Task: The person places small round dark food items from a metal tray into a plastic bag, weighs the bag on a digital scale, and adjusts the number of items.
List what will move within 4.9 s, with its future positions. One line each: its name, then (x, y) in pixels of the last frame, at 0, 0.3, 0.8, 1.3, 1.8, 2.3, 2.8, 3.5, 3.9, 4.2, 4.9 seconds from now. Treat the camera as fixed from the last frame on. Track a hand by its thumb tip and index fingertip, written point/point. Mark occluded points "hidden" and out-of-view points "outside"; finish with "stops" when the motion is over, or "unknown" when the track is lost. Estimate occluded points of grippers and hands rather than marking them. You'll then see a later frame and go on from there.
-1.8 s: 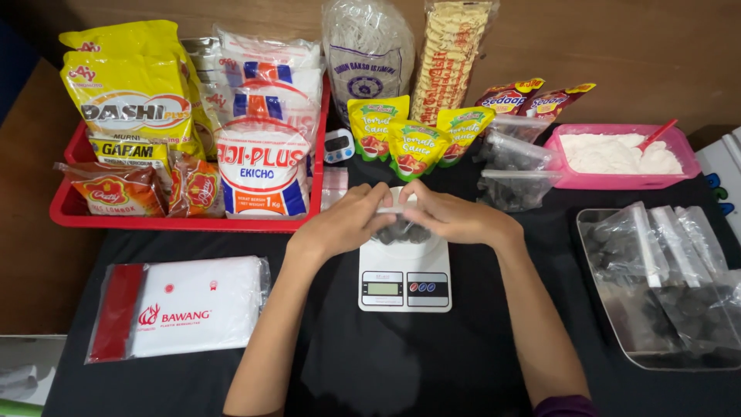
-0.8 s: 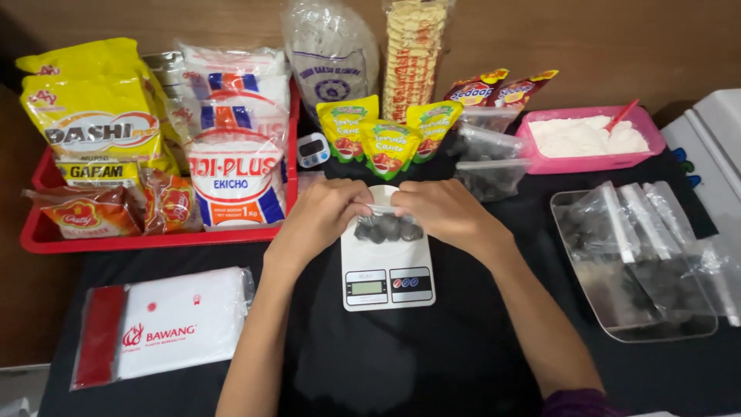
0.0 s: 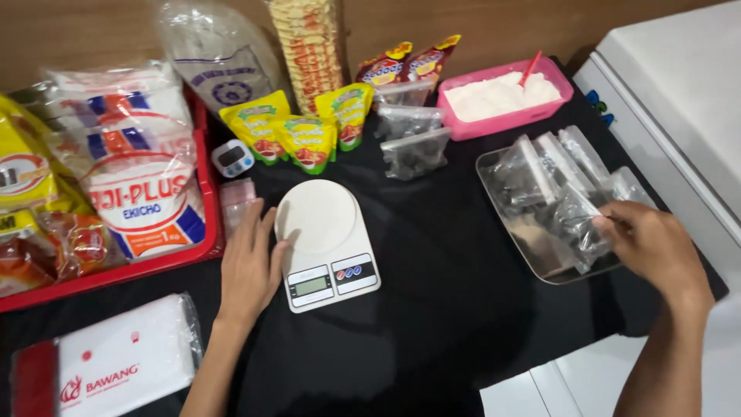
clear zip bag of dark round items: (582, 224) (578, 226) (576, 229) (562, 230) stops
clear zip bag of dark round items: (416, 154) (416, 154) (416, 154) (416, 154) (416, 154) (416, 161) (379, 175) (268, 218) (284, 214) (286, 214) (293, 215)
left hand: (284, 240)/(272, 210) (275, 246)/(263, 220) (273, 249)/(259, 221) (275, 246)/(259, 221) (276, 244)/(259, 216) (273, 245)/(254, 219) (293, 225)/(288, 201) (260, 205)/(261, 207) (254, 202)/(252, 206) (249, 197)/(262, 188) (271, 206)/(265, 196)
right hand: (596, 218)/(609, 235) (597, 222)/(605, 236) (597, 225)/(604, 243) (571, 199)/(586, 180) (406, 156)/(404, 131) (433, 165)/(430, 148) (383, 165)/(395, 160) (292, 194)/(291, 193) (321, 178)/(316, 183) (318, 171)/(299, 173) (304, 191)/(313, 195)

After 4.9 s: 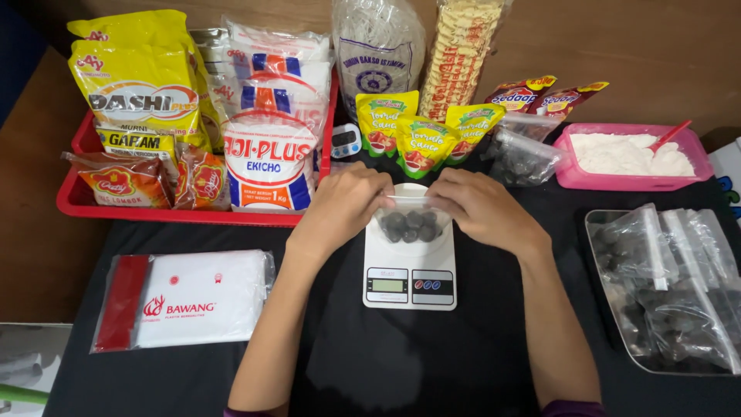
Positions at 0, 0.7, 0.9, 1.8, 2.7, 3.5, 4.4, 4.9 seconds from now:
clear zip bag of dark round items: (411, 220) (415, 221) (414, 222) (415, 224) (406, 224) (660, 269) (648, 322) (651, 324)
left hand: (390, 204)/(387, 192) (396, 215)/(400, 194) (394, 211)/(388, 203) (400, 228)/(396, 200) (388, 212)/(384, 209) (394, 237)/(392, 194) (381, 244)/(377, 215) (380, 239)/(376, 208)
right hand: (429, 200)/(432, 206) (448, 196)/(436, 195) (451, 195)/(438, 194) (427, 201)/(420, 205) (411, 212)/(426, 212) (710, 278)/(711, 279) (686, 321)/(694, 316) (543, 168)/(546, 152)

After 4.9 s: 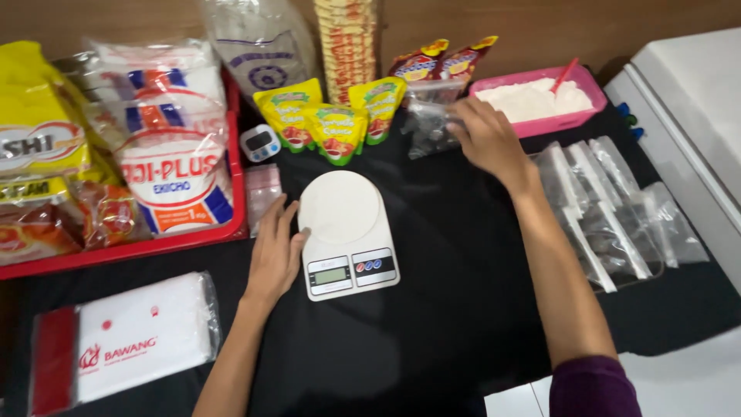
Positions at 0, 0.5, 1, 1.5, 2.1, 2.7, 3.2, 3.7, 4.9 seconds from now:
clear zip bag of dark round items: (432, 130) (437, 130) (394, 159) (329, 211) (326, 208) (333, 198) (331, 200) (336, 198) (336, 203)
left hand: (304, 231)/(296, 202) (299, 234)/(292, 204) (305, 234)/(305, 208) (312, 197)/(305, 191) (300, 200)/(289, 193) (298, 173)/(295, 175) (303, 189)/(297, 174) (306, 176)/(297, 187) (307, 193)/(302, 179)
right hand: (448, 128)/(447, 113) (437, 128)/(438, 118) (393, 155)/(390, 146) (332, 196)/(330, 184) (340, 181)/(336, 175) (362, 168)/(358, 168) (338, 174)/(327, 166) (354, 167)/(350, 173) (338, 182)/(330, 176)

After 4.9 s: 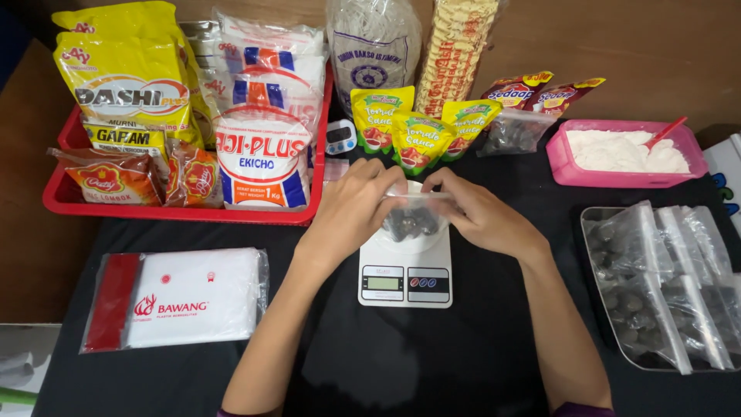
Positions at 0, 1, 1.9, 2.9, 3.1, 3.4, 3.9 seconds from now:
clear zip bag of dark round items: (413, 217) (412, 211) (409, 215) (407, 219) (409, 218) (406, 218) (436, 208)
left hand: (401, 203)/(399, 189) (377, 189)/(395, 188) (379, 198)/(390, 198) (393, 206)/(391, 192) (398, 201)/(393, 194) (402, 201)/(394, 202) (400, 187)/(388, 175)
right hand: (432, 199)/(424, 191) (455, 193)/(436, 185) (436, 196)/(440, 207) (417, 202)/(416, 203) (421, 202)/(429, 212) (406, 212)/(412, 204) (447, 195)/(444, 199)

